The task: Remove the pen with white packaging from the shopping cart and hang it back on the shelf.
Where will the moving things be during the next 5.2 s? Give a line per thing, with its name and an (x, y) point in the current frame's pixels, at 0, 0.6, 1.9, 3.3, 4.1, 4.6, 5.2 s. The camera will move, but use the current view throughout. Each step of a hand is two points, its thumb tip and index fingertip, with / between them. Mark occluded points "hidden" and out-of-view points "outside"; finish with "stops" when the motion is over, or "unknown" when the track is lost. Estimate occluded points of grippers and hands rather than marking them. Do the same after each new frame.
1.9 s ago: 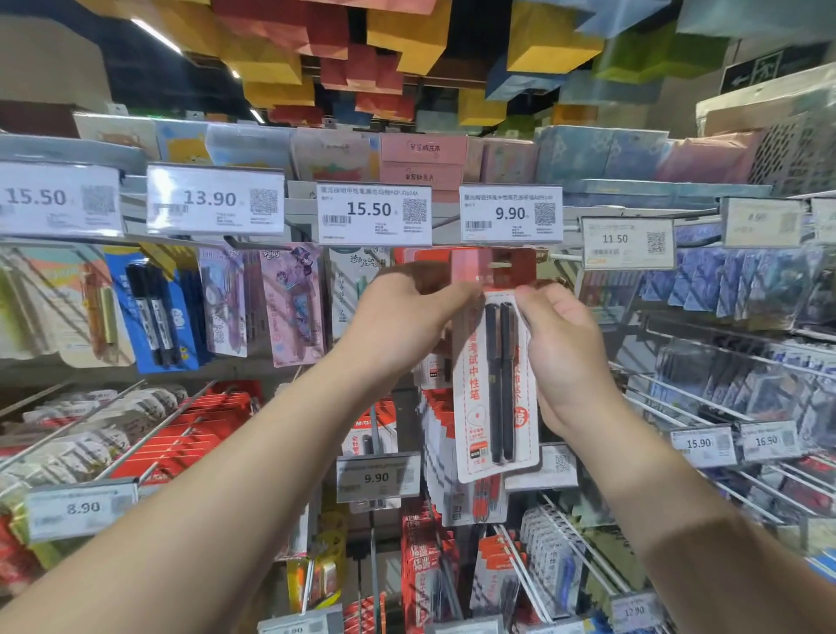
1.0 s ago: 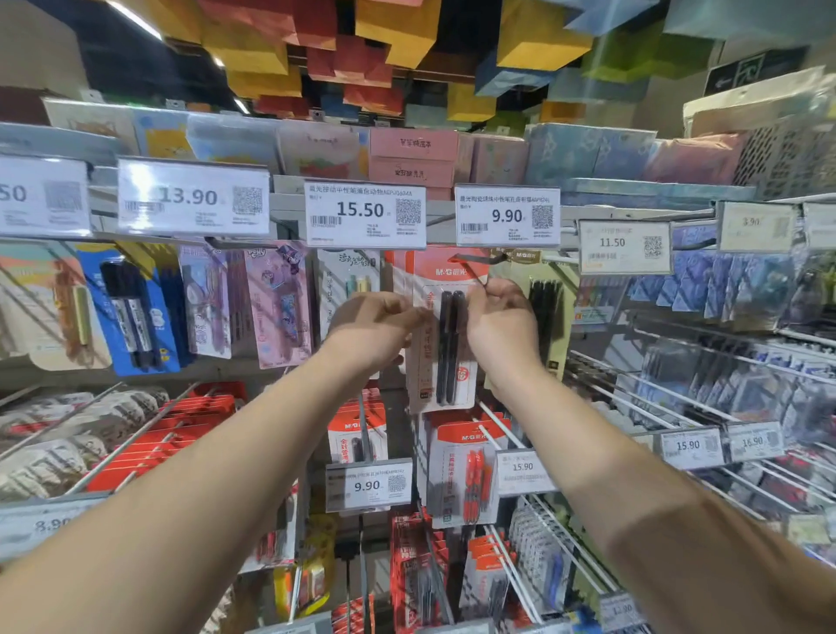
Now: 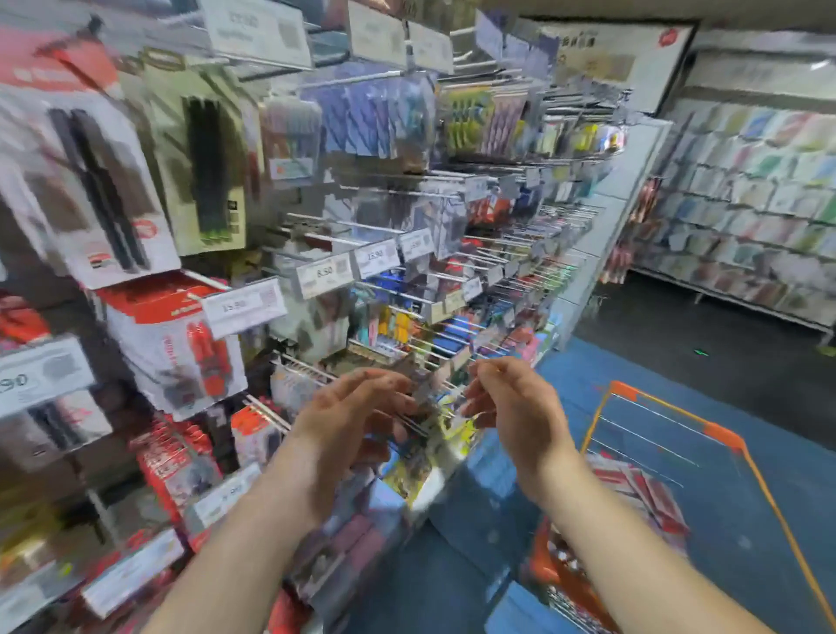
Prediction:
red-topped pack of black pens: hidden hidden (644, 525) (642, 587) (740, 517) (829, 511) (744, 546)
pink-topped pack of black pens with white back: hidden hidden (601, 524) (599, 519) (724, 432) (726, 390) (458, 393)
white pack of blue and cream pens: hidden hidden hidden hidden (765, 434) (770, 373) (506, 333)
white pack of blue and cream pens: hidden hidden hidden hidden hidden (729, 480) (532, 585)
left hand: (391, 385)/(406, 388) (660, 465)/(670, 468) (590, 523)/(601, 527) (603, 538)/(609, 553) (729, 455)/(710, 452) (743, 427)/(724, 419) (484, 470)/(461, 437)
right hand: (481, 370)/(469, 380) (801, 532)/(795, 530) (642, 525)/(646, 515) (611, 538)/(617, 542) (732, 473)/(741, 461) (780, 441)/(791, 429) (566, 379)/(573, 374)

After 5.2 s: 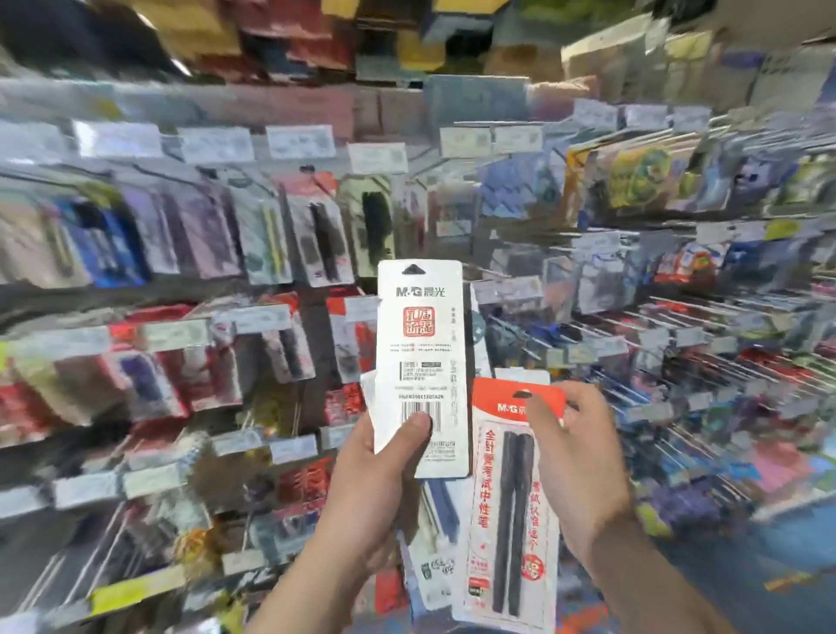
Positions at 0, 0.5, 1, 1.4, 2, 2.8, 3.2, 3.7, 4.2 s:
red-topped pack of black pens: (512, 507) (275, 402) (324, 284) (323, 247) (325, 246) (326, 231) stops
pink-topped pack of black pens with white back: (422, 369) (120, 307) (154, 267) (172, 269) (132, 269) (135, 269) (148, 274) (135, 287) (80, 277)
purple pen pack with white back: hidden (224, 331) (260, 295) (274, 295) (245, 296) (240, 299) (247, 317) (239, 341) (238, 296)
white pack of blue and cream pens: (478, 342) (198, 330) (226, 282) (240, 283) (201, 285) (198, 288) (207, 296) (195, 314) (178, 278)
white pack of blue and cream pens: (431, 523) (154, 436) (189, 372) (209, 366) (169, 365) (162, 364) (158, 376) (129, 388) (127, 381)
left hand: (422, 424)/(425, 404) (127, 359)/(133, 341) (158, 311)/(177, 296) (175, 309)/(191, 300) (137, 310)/(158, 299) (136, 305)/(176, 309) (140, 312)/(182, 313) (126, 323)/(162, 321) (98, 313)/(141, 317)
right hand: (529, 395)/(534, 392) (275, 304)/(267, 306) (316, 204)/(308, 207) (311, 168)/(309, 173) (329, 185)/(323, 181) (281, 231)/(276, 226) (223, 293)/(225, 299) (215, 322)/(197, 277) (235, 301)/(204, 284)

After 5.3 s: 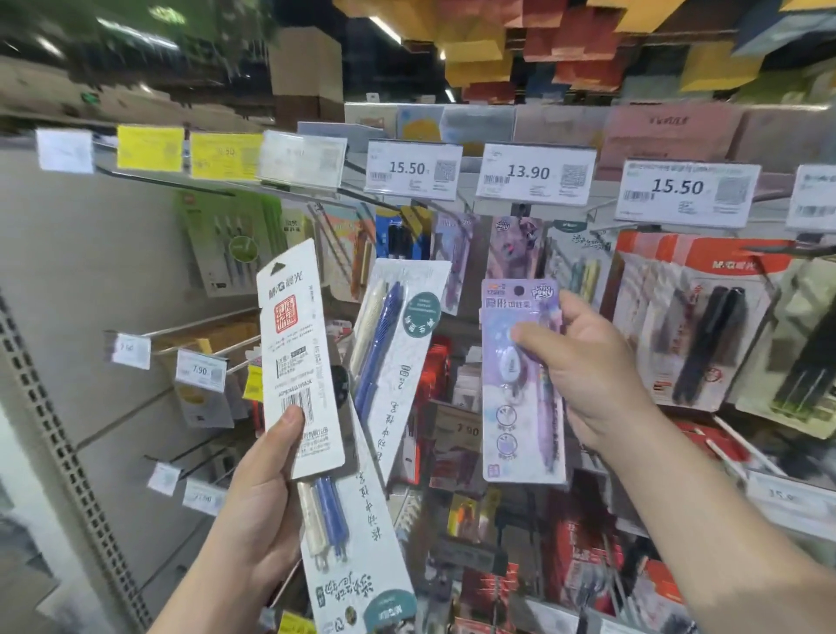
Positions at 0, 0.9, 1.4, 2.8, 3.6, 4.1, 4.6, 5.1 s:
pink-topped pack of black pens with white back: (299, 359) (225, 315) (222, 311) (243, 340) (402, 457) (391, 530) (348, 526) outside
purple pen pack with white back: (522, 382) (405, 279) (417, 289) (437, 262) stops
white pack of blue and cream pens: (392, 359) (307, 324) (308, 320) (330, 358) (558, 605) outside outside (482, 560)
white pack of blue and cream pens: (346, 523) (228, 439) (241, 434) (233, 474) outside outside outside outside
left hand: (304, 443)/(350, 402) (202, 369)/(270, 354) (205, 360)/(268, 345) (232, 395)/(257, 387) (355, 566)/(425, 492) outside/(405, 572) (322, 615)/(355, 570) outside/(335, 613)
right hand: (509, 329)/(506, 306) (428, 199)/(416, 187) (427, 198)/(413, 178) (444, 257)/(430, 269) (583, 553)/(587, 506) outside outside outside/(453, 564)

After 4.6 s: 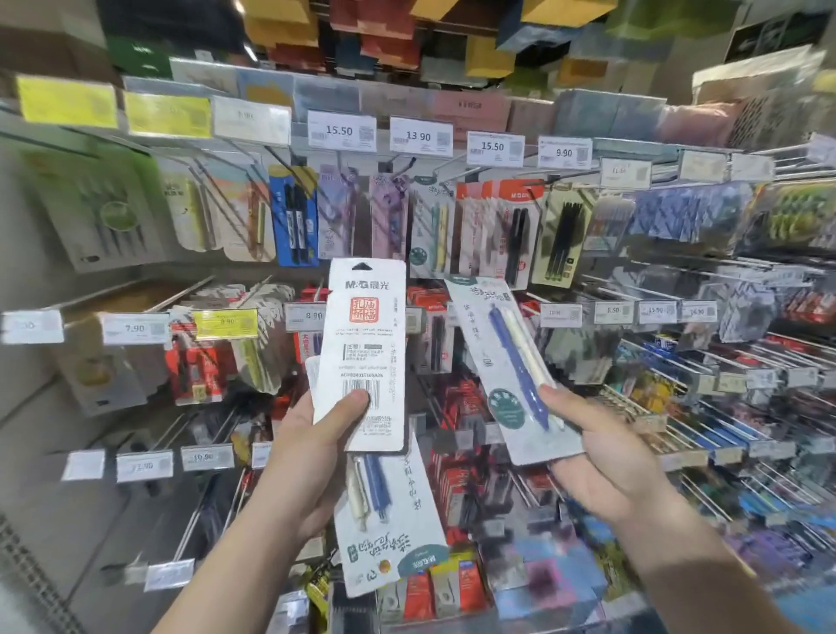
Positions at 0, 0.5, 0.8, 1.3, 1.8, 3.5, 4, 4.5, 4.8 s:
pink-topped pack of black pens with white back: (362, 354) (376, 399) (380, 418) (401, 437) (471, 402) (556, 565) (478, 525) (267, 502) (154, 452)
white pack of blue and cream pens: (512, 369) (441, 339) (448, 353) (460, 348) (538, 333) hidden (606, 465) (387, 464) (288, 417)
white pack of blue and cream pens: (381, 490) (339, 539) (312, 560) (332, 554) (404, 540) outside outside outside (128, 587)
left hand: (363, 398)/(369, 380) (372, 431)/(368, 399) (371, 449)/(381, 427) (369, 477)/(413, 453) (436, 492)/(455, 432) (581, 550)/(551, 493) (488, 533)/(463, 481) (270, 509)/(249, 463) (161, 456)/(139, 411)
right hand: (541, 393)/(512, 380) (448, 369)/(424, 357) (448, 372)/(419, 355) (456, 372)/(424, 351) (534, 344)/(518, 331) unknown

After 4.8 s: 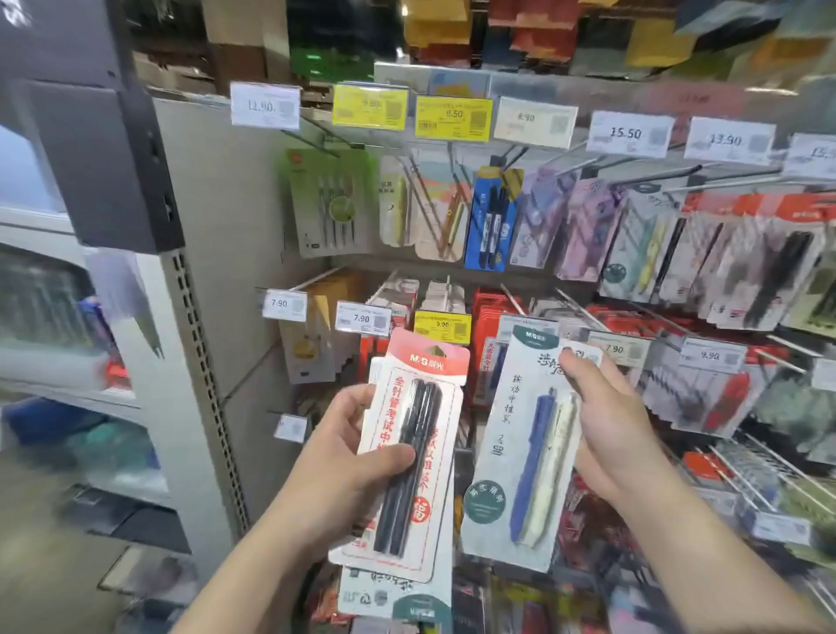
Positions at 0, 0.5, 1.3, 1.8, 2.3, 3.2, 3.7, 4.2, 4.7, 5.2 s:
pink-topped pack of black pens with white back: (408, 455) (375, 314) (372, 297) (366, 304) (362, 307) (348, 307) (398, 331) (559, 392) (811, 449) outside
white pack of blue and cream pens: (530, 447) (513, 294) (510, 230) (514, 238) (499, 237) (497, 221) stops
white pack of blue and cream pens: (395, 591) (382, 418) (382, 384) (369, 394) (369, 392) (353, 390) (378, 426) (501, 486) (735, 472) (714, 390)
left hand: (417, 462)/(393, 409) (388, 319)/(363, 276) (384, 293)/(367, 259) (371, 303)/(357, 266) (374, 303)/(354, 272) (353, 304)/(343, 272) (398, 316)/(396, 295) (538, 365)/(534, 347) (749, 402)/(741, 381) (710, 339)/(685, 273)
right hand: (556, 355)/(545, 341) (531, 203)/(522, 195) (527, 157)/(537, 131) (523, 164)/(534, 141) (501, 192)/(503, 199) (498, 194)/(535, 198) (500, 233)/(495, 238) (615, 314)/(603, 313) outside outside

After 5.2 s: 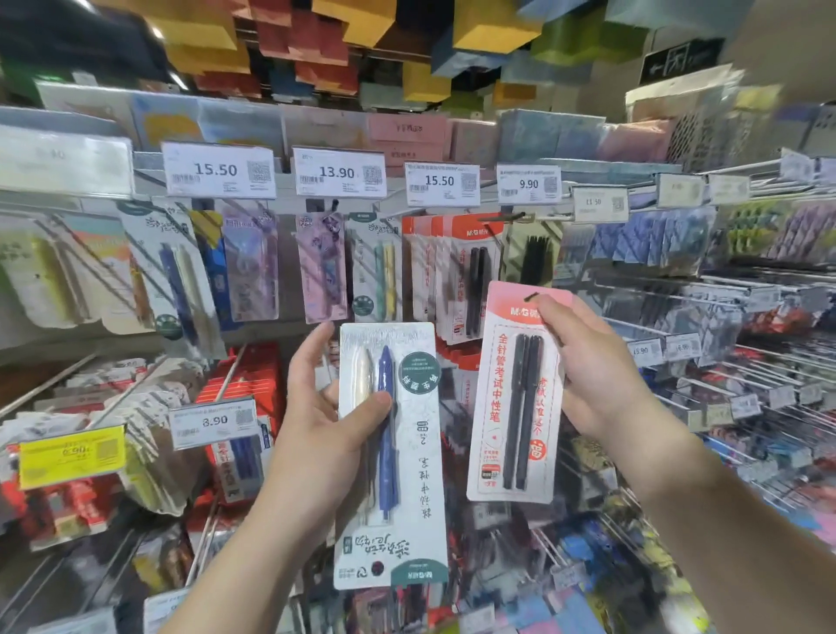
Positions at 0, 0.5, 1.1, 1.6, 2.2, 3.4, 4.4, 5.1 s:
pink-topped pack of black pens with white back: (520, 395) (515, 291) (513, 295) (483, 295) (475, 285) (469, 279) stops
white pack of blue and cream pens: (391, 455) (360, 413) (386, 418) (412, 421) (430, 413) (441, 447) (530, 515) (406, 586)
left hand: (382, 393)/(339, 324) (352, 364)/(334, 323) (376, 370)/(353, 328) (400, 371)/(379, 328) (420, 359)/(400, 319) (408, 421)/(388, 410) (539, 508)/(537, 493) (412, 553)/(401, 514)
right hand: (535, 301)/(517, 300) (522, 217)/(518, 225) (520, 224)/(516, 209) (509, 235)/(502, 237) (490, 255)/(501, 260) (519, 484)/(516, 489) (541, 416)/(528, 420) (388, 499)/(375, 491)

